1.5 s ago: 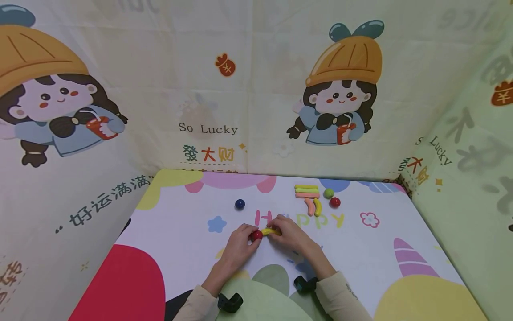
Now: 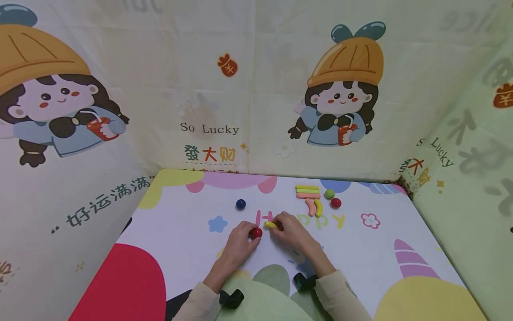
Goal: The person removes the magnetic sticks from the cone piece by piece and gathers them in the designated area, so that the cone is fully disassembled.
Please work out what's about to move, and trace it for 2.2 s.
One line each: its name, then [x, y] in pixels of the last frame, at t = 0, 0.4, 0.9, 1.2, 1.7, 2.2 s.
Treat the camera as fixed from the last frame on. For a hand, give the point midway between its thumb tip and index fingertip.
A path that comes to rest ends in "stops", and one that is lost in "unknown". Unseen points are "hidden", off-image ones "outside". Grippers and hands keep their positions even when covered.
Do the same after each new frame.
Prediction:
red magnetic ball: [256, 233] [252, 223] [246, 216] stops
curved yellow magnetic stick: [272, 226] [277, 215] [287, 207] [291, 203] [295, 202] [298, 201]
left hand: [259, 235] [255, 226] [249, 217] stops
right hand: [270, 230] [277, 220] [288, 210] [293, 207] [298, 207] [302, 207]

